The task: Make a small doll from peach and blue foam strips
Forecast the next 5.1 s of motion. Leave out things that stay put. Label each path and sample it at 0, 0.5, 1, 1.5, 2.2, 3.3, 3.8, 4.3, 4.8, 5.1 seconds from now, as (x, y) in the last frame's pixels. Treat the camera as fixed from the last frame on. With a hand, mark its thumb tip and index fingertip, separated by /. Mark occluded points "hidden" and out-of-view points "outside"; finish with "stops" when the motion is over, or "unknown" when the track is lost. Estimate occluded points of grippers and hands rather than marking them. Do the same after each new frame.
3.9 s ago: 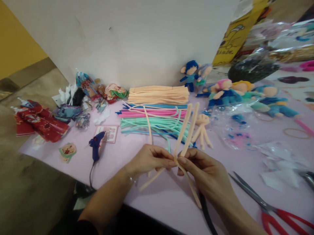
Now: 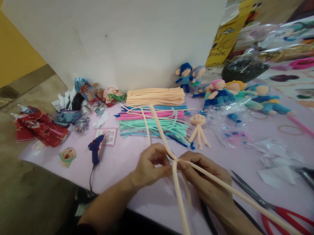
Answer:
left hand: (182, 170)/(168, 156) (173, 161)/(172, 158) (166, 157)/(173, 158) (168, 156)/(170, 160) (171, 155)/(170, 164) (174, 151)/(177, 161) (178, 155)/(171, 161) (177, 156)/(172, 161) (174, 160)/(172, 157) (177, 156)/(168, 159)
right hand: (177, 157)/(175, 165) (177, 156)/(174, 163) (176, 154)/(177, 168) (171, 159)/(177, 172) (172, 159)/(172, 166) (178, 148)/(181, 159) (171, 153)/(176, 156) (171, 154)/(178, 165) (175, 151)/(180, 162) (173, 153)/(177, 163)

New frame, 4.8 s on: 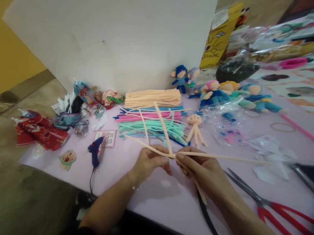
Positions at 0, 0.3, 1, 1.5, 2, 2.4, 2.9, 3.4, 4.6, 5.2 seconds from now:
peach strip doll frame: (172, 155) (171, 156) (158, 142) (155, 140) (158, 144) (142, 129) (133, 127) (140, 128) (162, 145) (157, 143)
single peach strip: (146, 133) (146, 133) (146, 133) (146, 133) (146, 133) (146, 133) (148, 135) hidden (164, 148) (159, 146)
left hand: (171, 159)/(170, 156) (173, 155)/(165, 159) (160, 143)/(153, 145) (157, 140)/(152, 141) (163, 146)/(156, 146) (143, 127)/(138, 132) (134, 124)/(131, 128) (140, 127)/(136, 130) (164, 145)/(159, 148) (159, 141)/(154, 147)
right hand: (171, 151)/(177, 161) (170, 152)/(175, 162) (168, 152)/(162, 148) (163, 145)/(163, 142) (172, 133)/(172, 142) (165, 122)/(162, 127) (145, 132)/(147, 131) unknown

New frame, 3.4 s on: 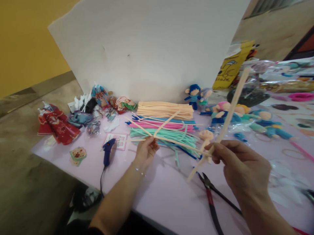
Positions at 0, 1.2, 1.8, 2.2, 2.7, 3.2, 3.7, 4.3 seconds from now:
peach strip doll frame: (155, 136) (179, 154) (173, 152) (172, 151) (172, 151) (169, 150) (163, 145) (163, 147)
single peach strip: hidden (181, 157) (175, 156) (174, 156) (173, 155) (171, 155) (165, 148) (166, 152)
left hand: (155, 135)/(151, 137) (183, 154)/(174, 157) (176, 151)/(169, 156) (175, 148)/(166, 155) (177, 150)/(168, 155) (173, 148)/(164, 153) (165, 141)/(159, 147) (164, 144)/(161, 147)

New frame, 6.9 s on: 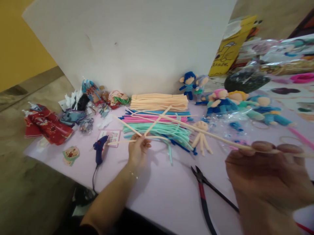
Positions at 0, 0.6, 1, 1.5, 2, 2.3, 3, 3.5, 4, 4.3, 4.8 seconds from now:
peach strip doll frame: (145, 136) (161, 139) (166, 151) (169, 148) (167, 150) (166, 151) (154, 143) (156, 145) (156, 145) (155, 143) (161, 141)
single peach strip: (235, 145) (181, 154) (177, 146) (172, 149) (170, 150) (169, 151) (156, 143) (158, 144) (158, 144) (157, 142) (164, 141)
left hand: (146, 132)/(140, 134) (162, 138)/(157, 139) (169, 145)/(164, 146) (171, 147)/(168, 150) (170, 147)/(163, 153) (170, 149)/(165, 152) (158, 137)/(153, 143) (160, 139)/(154, 145) (160, 139)/(153, 146) (159, 136)/(152, 143) (156, 138)/(154, 136)
right hand: (267, 146)/(283, 149) (189, 153)/(178, 154) (175, 147)/(173, 156) (169, 151)/(168, 157) (165, 150)/(165, 156) (164, 152)/(164, 159) (160, 156)/(158, 160) (159, 158)/(161, 163) (159, 159)/(163, 165) (160, 156)/(159, 160) (167, 151)/(166, 155)

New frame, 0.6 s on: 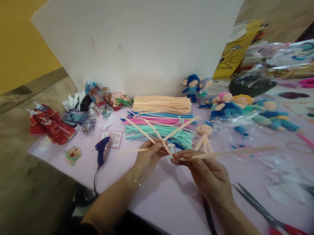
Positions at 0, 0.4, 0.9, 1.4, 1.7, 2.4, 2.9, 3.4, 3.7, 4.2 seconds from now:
peach strip doll frame: (163, 142) (168, 154) (171, 151) (169, 153) (168, 154) (156, 146) (158, 147) (158, 148) (157, 146) (163, 143)
single peach strip: (184, 158) (180, 150) (175, 152) (173, 154) (171, 154) (159, 146) (161, 147) (161, 147) (160, 145) (166, 144)
left hand: (164, 140)/(159, 142) (172, 148)/(167, 149) (174, 150)/(170, 153) (172, 150)/(166, 156) (173, 152)/(168, 155) (161, 140)/(155, 145) (163, 141)/(156, 148) (162, 141)/(155, 148) (161, 139)/(154, 146) (158, 140)/(157, 138)
right hand: (192, 157)/(181, 157) (178, 150)/(176, 159) (171, 154)/(170, 160) (168, 153)/(168, 159) (166, 155)/(166, 162) (162, 159)/(160, 163) (161, 161)/(163, 166) (161, 162)/(165, 168) (162, 159)/(161, 163) (169, 154)/(168, 158)

